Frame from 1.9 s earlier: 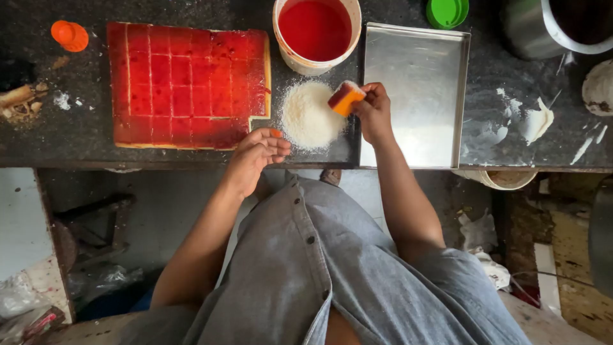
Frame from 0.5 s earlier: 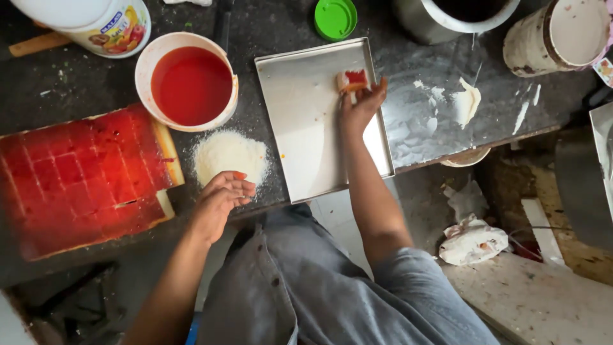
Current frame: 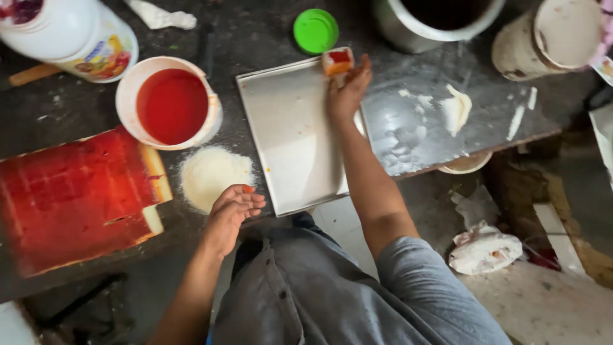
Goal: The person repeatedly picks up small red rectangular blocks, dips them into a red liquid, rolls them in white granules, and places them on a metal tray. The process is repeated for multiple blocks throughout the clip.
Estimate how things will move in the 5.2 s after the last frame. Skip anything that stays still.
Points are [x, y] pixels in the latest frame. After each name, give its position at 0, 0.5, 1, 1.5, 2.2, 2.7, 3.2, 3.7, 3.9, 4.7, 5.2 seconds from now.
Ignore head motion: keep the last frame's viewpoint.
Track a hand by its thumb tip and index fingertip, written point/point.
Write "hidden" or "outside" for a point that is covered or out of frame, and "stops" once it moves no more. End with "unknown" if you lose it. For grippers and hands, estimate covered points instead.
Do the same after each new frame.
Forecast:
red-topped cake block: [337, 61] [324, 56] stops
red-topped cake block: [153, 190] [153, 190] [153, 190] [146, 188] [135, 185] [171, 189] [151, 106] [160, 110] [145, 86] [126, 75] [120, 88]
left hand: [243, 202]/[251, 190] [320, 205]/[329, 198] [370, 225]/[376, 218] [324, 223]/[327, 209] [120, 276]/[125, 262] [111, 255]/[113, 240] [127, 258]/[125, 243] [114, 264]/[113, 251] [106, 264]/[105, 249] stops
right hand: [335, 81]/[365, 57] [363, 196]/[370, 198] [412, 224]/[419, 228] [369, 195]/[377, 177] [146, 204]/[128, 171] [175, 193]/[187, 167] [155, 102]/[139, 81] [156, 109]/[158, 87] [139, 81]/[150, 60] [128, 72]/[133, 56] [130, 91]/[132, 76]

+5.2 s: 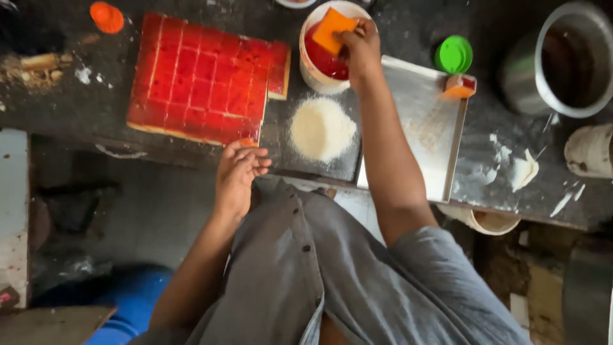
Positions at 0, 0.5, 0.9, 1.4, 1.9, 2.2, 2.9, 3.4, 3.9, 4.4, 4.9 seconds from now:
red-topped cake block: [333, 31] [375, 71] [327, 123] [368, 118] [428, 135] [427, 113] [443, 88] stops
red-topped cake block: [278, 83] [278, 83] [278, 83] [278, 83] [278, 83] [278, 83] [278, 83] [278, 90] [322, 105] [371, 37] [334, 56]
left hand: [250, 158]/[251, 145] [254, 162]/[255, 149] [261, 161]/[262, 146] [268, 164]/[270, 146] [315, 157]/[315, 138] [320, 153]/[320, 135] [302, 146]/[299, 127] [246, 158]/[244, 139] [229, 164]/[227, 144] [274, 146]/[274, 124] [267, 157]/[265, 132]
right hand: [342, 37]/[348, 28] [381, 73]/[391, 70] [330, 133]/[341, 118] [379, 124]/[382, 113] [423, 149]/[455, 139] [414, 119]/[450, 116] [403, 107]/[427, 102] [282, 106]/[295, 71] [327, 105]/[338, 92] [366, 51]/[399, 5] [331, 66]/[335, 58]

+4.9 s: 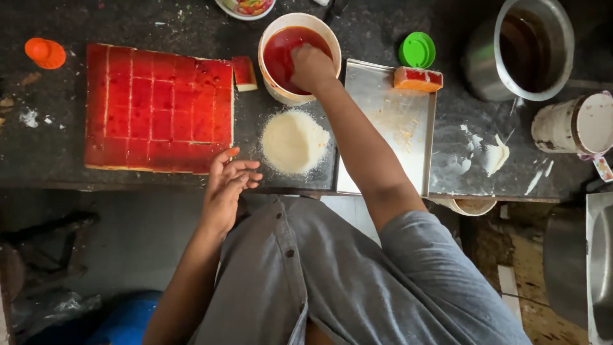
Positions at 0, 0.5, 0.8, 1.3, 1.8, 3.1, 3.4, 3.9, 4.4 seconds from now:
red-topped cake block: [298, 59] [292, 63] [317, 19] [330, 26] [310, 48] [315, 132] [375, 124] [394, 109] [407, 78]
left hand: [242, 174]/[237, 149] [240, 169]/[236, 145] [241, 173]/[235, 148] [242, 177]/[237, 152] [243, 178]/[237, 154] [248, 177]/[244, 152] [252, 174]/[248, 150] [282, 166]/[279, 144] [288, 170]/[281, 148]
right hand: [296, 70]/[299, 62] [297, 64]/[303, 50] [324, 22]/[339, 8] [339, 25]/[340, 11] [323, 31]/[327, 23] [312, 133]/[329, 104] [372, 128]/[392, 110] [371, 118]/[411, 103] [379, 91]/[408, 83]

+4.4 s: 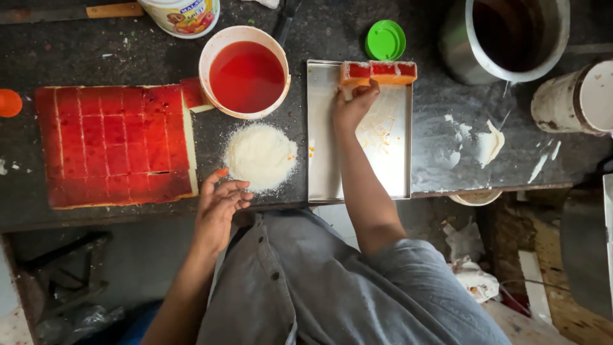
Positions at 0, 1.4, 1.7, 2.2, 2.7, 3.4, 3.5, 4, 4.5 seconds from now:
red-topped cake block: [195, 94] [195, 94] [204, 97] [238, 152] [244, 104] [246, 67] [243, 70] [231, 83] [245, 42]
left hand: [233, 194]/[227, 170] [182, 204]/[176, 178] [154, 208]/[153, 183] [157, 193]/[160, 167] [163, 180]/[158, 151] [161, 203]/[147, 177] [163, 202]/[150, 177] [161, 200]/[151, 173] [176, 193]/[165, 166]
right hand: [343, 88]/[373, 75] [217, 155]/[210, 120] [193, 110]/[205, 82] [248, 149]/[260, 129] [244, 121]/[260, 65] [244, 77]/[246, 65] [239, 75]/[244, 67] [225, 92]/[242, 87] [244, 45]/[255, 17]

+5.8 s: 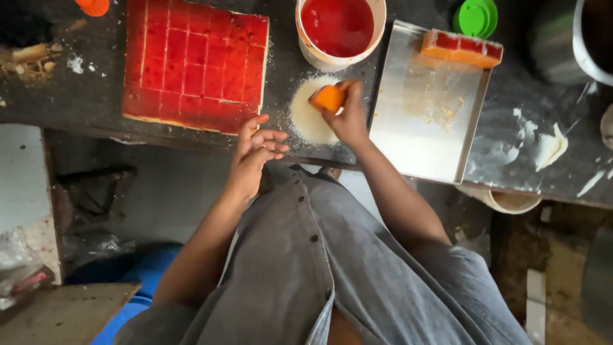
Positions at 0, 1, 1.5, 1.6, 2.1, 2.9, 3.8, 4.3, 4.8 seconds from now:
red-topped cake block: [328, 99] [414, 97] [412, 98] [407, 78] [415, 41] [420, 33] stops
red-topped cake block: [247, 119] [247, 119] [247, 119] [247, 119] [247, 119] [247, 119] [361, 60] [342, 13] [339, 22]
left hand: [269, 151]/[266, 117] [255, 147]/[257, 119] [302, 141]/[307, 106] [308, 142]/[311, 107] [298, 146]/[294, 113] [231, 133]/[220, 112] [231, 137]/[235, 129] [242, 130]/[249, 120] [249, 132]/[256, 121]
right hand: [324, 110]/[342, 89] [406, 99]/[437, 94] [398, 108]/[445, 92] [394, 88]/[438, 71] [393, 61]/[411, 55] [270, 141]/[275, 93] [390, 48]/[375, 37] [351, 20]/outside [337, 32]/[339, 24]

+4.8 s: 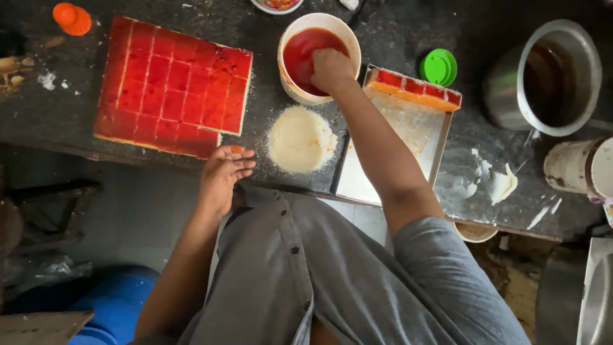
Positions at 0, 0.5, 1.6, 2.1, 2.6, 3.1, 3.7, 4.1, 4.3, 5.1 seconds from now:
red-topped cake block: [319, 65] [322, 51] hidden [337, 109] [325, 140] [329, 135] [392, 136] [404, 163] [413, 144] [430, 115]
left hand: [232, 161]/[239, 151] [236, 159]/[242, 149] [250, 169]/[254, 159] [251, 171]/[254, 163] [256, 172]/[260, 163] [255, 173]/[258, 162] [263, 171]/[267, 160] [287, 165]/[293, 154] [306, 168]/[313, 154] [302, 172]/[307, 155]
right hand: [317, 74]/[319, 67] [326, 51]/[339, 23] unknown

